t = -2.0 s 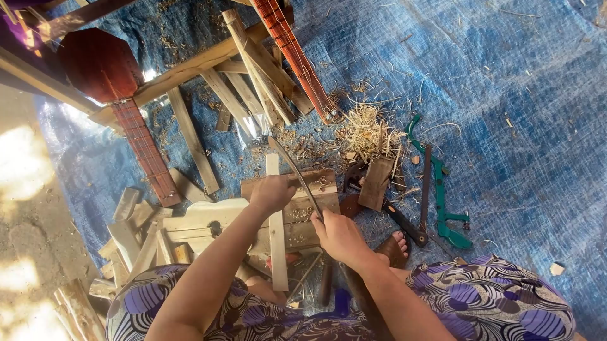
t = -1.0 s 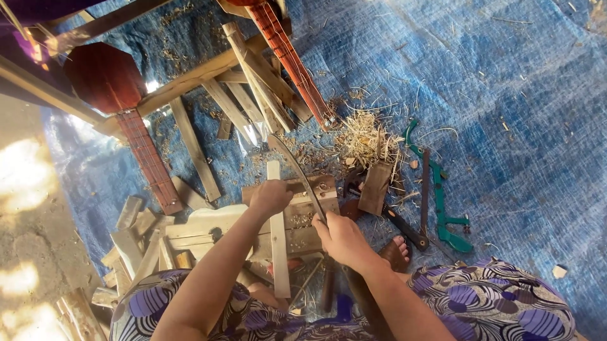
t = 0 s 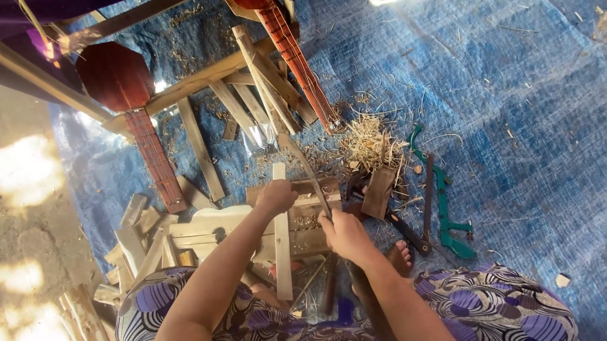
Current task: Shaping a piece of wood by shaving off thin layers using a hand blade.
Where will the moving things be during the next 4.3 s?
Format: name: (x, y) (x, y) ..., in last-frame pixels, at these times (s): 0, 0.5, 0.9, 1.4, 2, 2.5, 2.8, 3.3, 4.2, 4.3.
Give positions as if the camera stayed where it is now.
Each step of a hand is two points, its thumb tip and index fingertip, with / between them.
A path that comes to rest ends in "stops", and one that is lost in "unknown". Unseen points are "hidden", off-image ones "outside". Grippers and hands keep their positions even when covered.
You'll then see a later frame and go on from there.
small thin wooden stick: (302, 195) (301, 194) (298, 190) (298, 191) (296, 188) stops
left hand: (293, 194)/(287, 197) (294, 194)/(287, 198) (292, 190)/(288, 196) (291, 191)/(287, 197) (282, 188)/(284, 189) stops
right hand: (322, 218)/(325, 221) (316, 218)/(326, 235) (315, 220)/(326, 220) (317, 220)/(323, 220) (324, 228)/(324, 227) (325, 224)/(331, 232) (316, 224)/(318, 243) (317, 227)/(322, 223) stops

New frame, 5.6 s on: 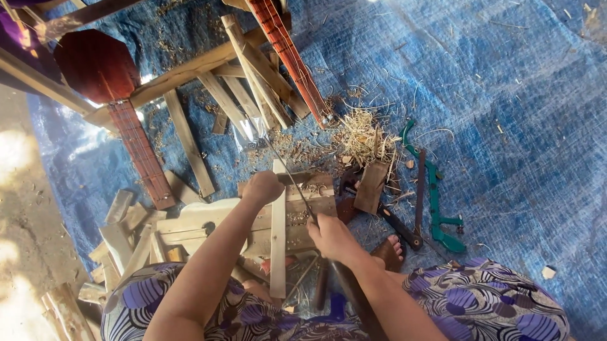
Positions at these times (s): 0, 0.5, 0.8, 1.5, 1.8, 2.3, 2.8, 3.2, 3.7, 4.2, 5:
long knife with dark handle: (317, 224) (317, 226) (326, 225) (317, 228) (329, 223) (333, 225) (334, 224) (326, 223) stops
right hand: (307, 222)/(313, 232) (307, 226)/(310, 229) (319, 224)/(321, 225) (310, 222)/(316, 229) (324, 222)/(326, 224) (327, 221)/(329, 226) (333, 219)/(336, 221) (318, 220)/(319, 226) (320, 220)/(324, 226) (321, 219)/(325, 221) (323, 224)/(328, 229)

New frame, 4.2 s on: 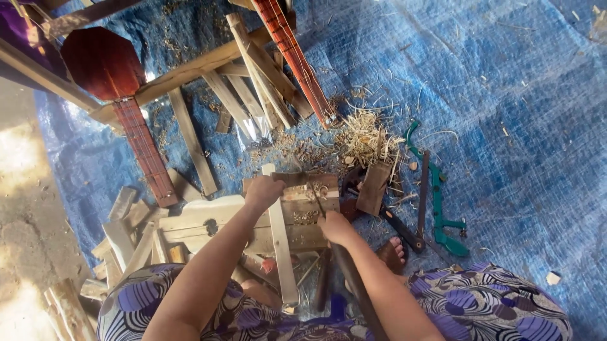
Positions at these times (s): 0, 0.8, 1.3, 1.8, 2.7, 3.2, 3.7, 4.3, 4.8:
left hand: (277, 186)/(276, 192) (278, 185)/(279, 192) (274, 184)/(275, 190) (275, 183)/(273, 192) (267, 179)/(270, 181) (290, 190)/(275, 179) (285, 182)/(275, 177) (285, 177)/(271, 176) (288, 182)/(273, 177)
right hand: (321, 218)/(325, 220) (323, 223)/(328, 228) (314, 228)/(321, 227) (310, 226)/(314, 229) (316, 233)/(313, 235) (331, 227)/(330, 230) (316, 229)/(312, 229) (317, 225)/(316, 229) (323, 221)/(325, 225)

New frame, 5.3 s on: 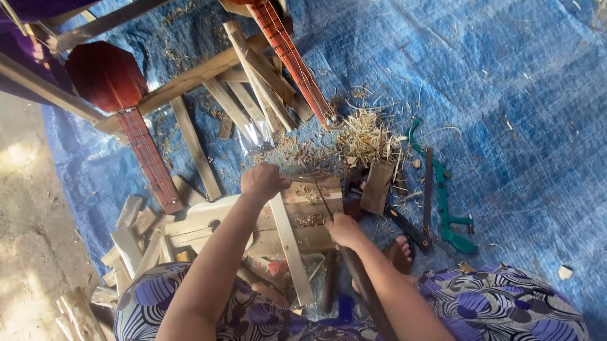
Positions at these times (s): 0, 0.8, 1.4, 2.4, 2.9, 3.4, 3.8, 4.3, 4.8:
long knife with dark handle: (335, 224) (331, 227) (329, 222) (321, 225) (316, 227) (320, 224) (322, 220) (320, 225) (335, 222)
small thin wooden stick: (295, 178) (294, 182) (290, 176) (282, 180) (280, 174) (285, 174) (284, 174) (283, 175) (298, 170)
left hand: (289, 183)/(274, 182) (291, 185)/(273, 182) (287, 176)/(266, 182) (261, 173)/(269, 175) (263, 165)/(268, 173) (270, 168)/(272, 174) (265, 166)/(269, 173) (264, 166)/(270, 173) (292, 177)/(287, 158)
right hand: (331, 220)/(331, 225) (328, 224)/(329, 233) (320, 221)/(325, 220) (313, 224)/(315, 229) (303, 222)/(315, 235) (312, 224)/(313, 231) (316, 220)/(313, 222) (312, 226)/(315, 232) (327, 220)/(330, 232)

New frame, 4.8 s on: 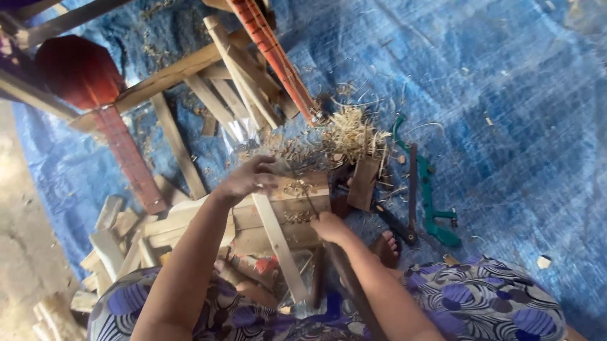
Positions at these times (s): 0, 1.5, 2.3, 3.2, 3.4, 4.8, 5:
long knife with dark handle: (322, 222) (315, 218) (314, 223) (312, 221) (310, 228) (318, 228) (315, 226)
small thin wooden stick: (283, 171) (275, 170) (279, 179) (283, 178) (281, 183) (274, 186) (277, 186)
left hand: (277, 178)/(272, 159) (267, 178)/(264, 181) (274, 183)/(274, 195) (271, 187)/(272, 195) (275, 191)/(275, 199) (267, 190)/(281, 185) (266, 195)/(264, 192)
right hand: (313, 220)/(317, 232) (305, 218)/(307, 221) (305, 223)/(304, 226) (305, 223)/(309, 234) (300, 222)/(307, 238) (313, 228)/(316, 237) (305, 228)/(309, 229)

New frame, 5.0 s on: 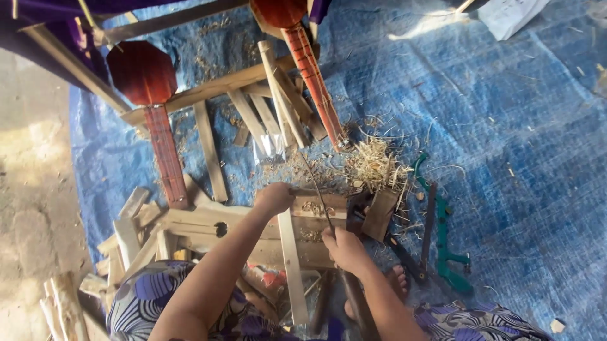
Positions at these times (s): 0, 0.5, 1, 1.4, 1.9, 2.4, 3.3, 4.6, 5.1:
left hand: (292, 199)/(289, 196) (288, 194)/(287, 193) (292, 196)/(288, 197) (295, 193)/(288, 193) (290, 192)/(287, 192) (285, 191)/(285, 190) (284, 190)/(280, 195) (279, 191)/(283, 194) (278, 193)/(283, 195)
right hand: (326, 235)/(328, 238) (323, 238)/(327, 239) (322, 242)/(322, 246) (327, 237)/(326, 242) (329, 236)/(330, 237) (328, 233)/(329, 238) (331, 239)/(329, 243) (332, 236)/(329, 244) (339, 235)/(339, 239)

